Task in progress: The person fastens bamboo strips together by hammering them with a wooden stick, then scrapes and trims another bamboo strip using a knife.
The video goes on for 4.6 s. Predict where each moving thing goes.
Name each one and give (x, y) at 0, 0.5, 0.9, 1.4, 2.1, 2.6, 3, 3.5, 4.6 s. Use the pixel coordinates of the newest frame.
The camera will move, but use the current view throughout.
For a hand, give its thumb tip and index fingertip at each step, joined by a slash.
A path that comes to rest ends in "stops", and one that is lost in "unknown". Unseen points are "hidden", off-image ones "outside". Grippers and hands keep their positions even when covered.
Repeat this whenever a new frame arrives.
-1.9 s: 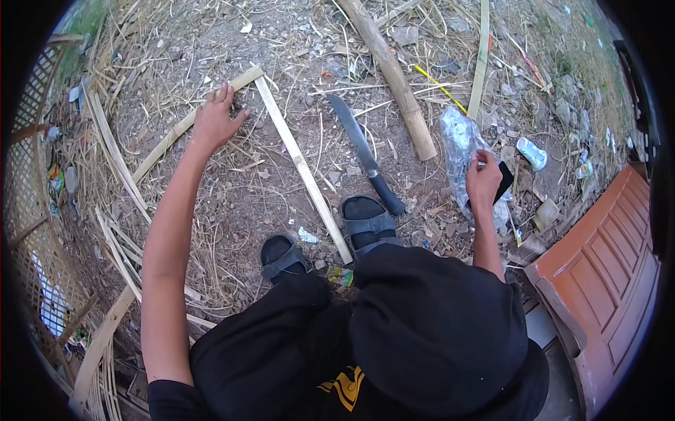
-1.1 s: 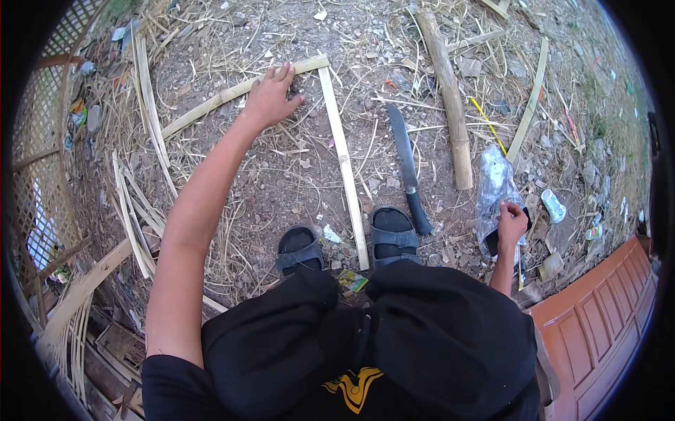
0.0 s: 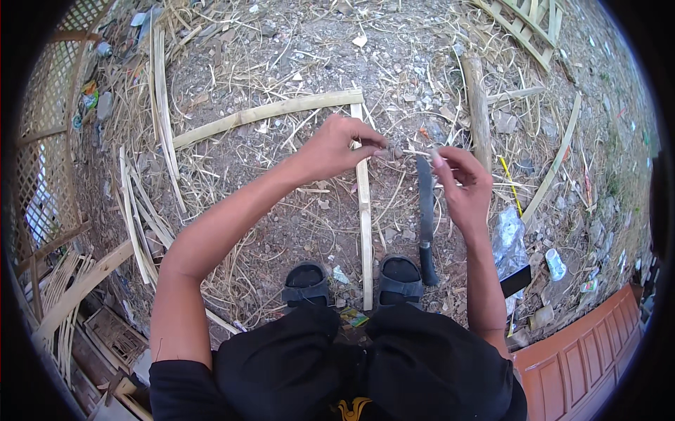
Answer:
small metal nail: (384, 149) (349, 80) (354, 90) stops
left hand: (379, 153)/(386, 143) (350, 85)/(347, 81) (353, 93)/(349, 90) (355, 94)/(350, 90) (354, 97)/(350, 93) stops
right hand: (430, 163)/(431, 153) (480, 156)/(492, 142) stops

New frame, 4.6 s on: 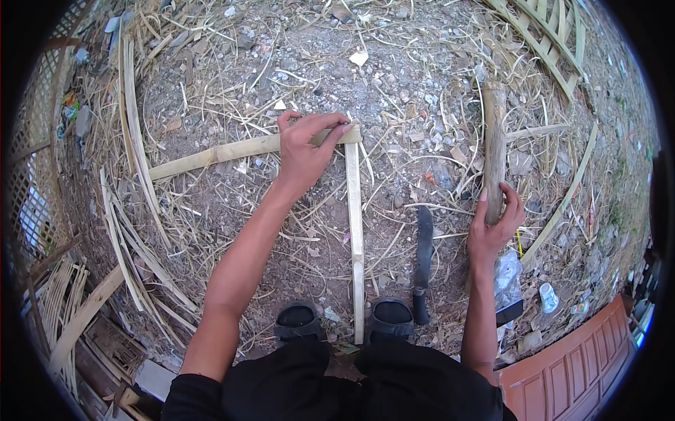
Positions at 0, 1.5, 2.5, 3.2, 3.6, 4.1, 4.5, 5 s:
thick wooden stick: (494, 180) (493, 185) (498, 191) (400, 213) (406, 208) (396, 216) (398, 217) (401, 212)
right hand: (487, 197)/(504, 185) (477, 222)/(498, 215) (482, 235)/(502, 226) (401, 267)/(428, 231) (402, 269)/(433, 238) (397, 268)/(421, 233) (397, 269)/(423, 236) (400, 271)/(429, 243)

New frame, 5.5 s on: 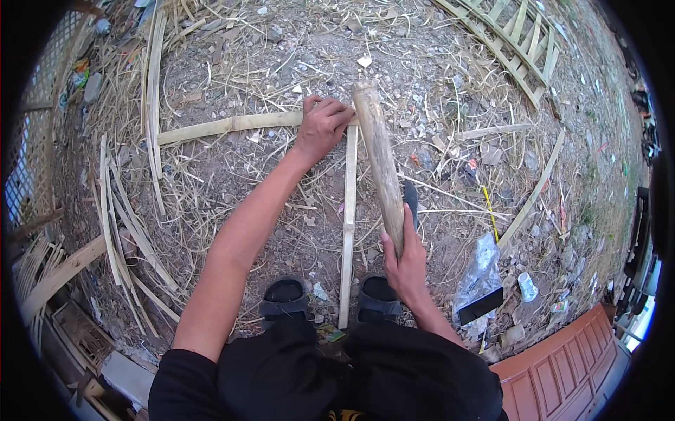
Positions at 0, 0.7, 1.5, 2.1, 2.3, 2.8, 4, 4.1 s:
thick wooden stick: (387, 187) (391, 189) (396, 178) (426, 197) (447, 213) (458, 223) stops
right hand: (385, 239)/(407, 206) (388, 238)/(412, 205) (387, 237)/(416, 203) (414, 241)/(437, 216) (433, 244)/(455, 226) (445, 242)/(466, 230) stops

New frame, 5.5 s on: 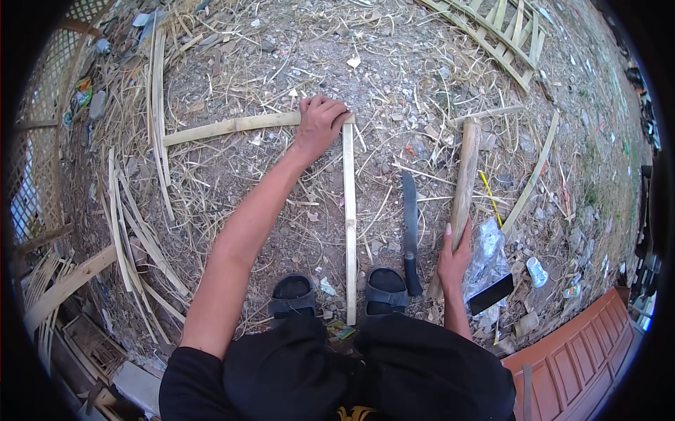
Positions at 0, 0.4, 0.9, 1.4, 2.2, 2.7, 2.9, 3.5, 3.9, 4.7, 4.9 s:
thick wooden stick: (462, 205) (461, 205) (462, 205) (462, 204) (387, 186) (384, 186) (388, 181) (388, 171) (396, 167) (401, 185) (397, 190)
right hand: (451, 230)/(470, 217) (450, 229)/(468, 217) (450, 229)/(469, 218) (447, 229)/(471, 215) (387, 233)/(406, 193) (385, 231)/(401, 191) (386, 229)/(404, 190) (386, 228)/(406, 188) (388, 229)/(408, 189) (395, 227)/(420, 188) (392, 231)/(417, 192)

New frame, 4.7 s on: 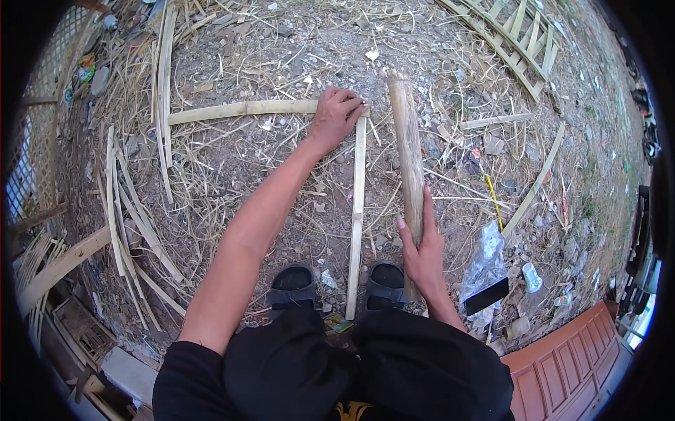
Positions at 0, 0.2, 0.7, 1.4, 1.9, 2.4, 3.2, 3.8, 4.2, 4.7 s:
thick wooden stick: (412, 181) (408, 186) (400, 171) (395, 177) (393, 177) (395, 164) (396, 161) (400, 156) (396, 166) (396, 167)
right hand: (403, 223)/(431, 186) (400, 227)/(427, 190) (393, 226)/(418, 185) (390, 225)/(415, 184) (391, 220)/(414, 180) (390, 220)/(415, 179) stops

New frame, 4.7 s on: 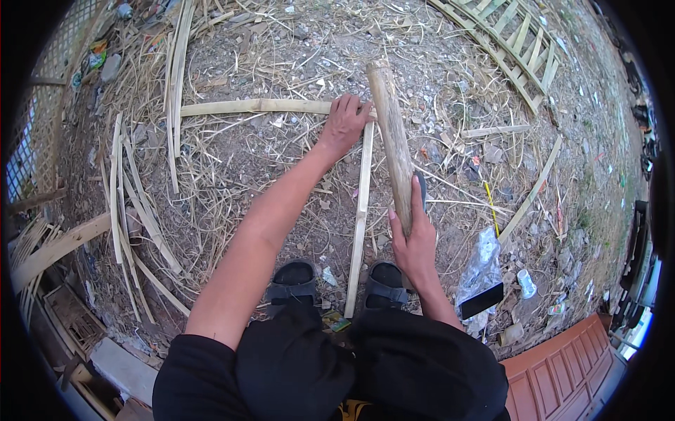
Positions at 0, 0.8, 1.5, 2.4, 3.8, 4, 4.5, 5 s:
thick wooden stick: (400, 168) (401, 172) (404, 179) (401, 163) (393, 178) (378, 167) (382, 168) (394, 170)
left hand: (367, 118)/(370, 108) (365, 134)/(366, 109) (367, 136)/(367, 109) (373, 142)/(367, 108) (373, 149)/(366, 108) stops
right hand: (395, 215)/(421, 177) (396, 214)/(417, 175) (402, 216)/(423, 177) (399, 215)/(422, 173) (389, 212)/(401, 175) (384, 212)/(398, 172) (381, 208)/(401, 168) (385, 208)/(406, 168)

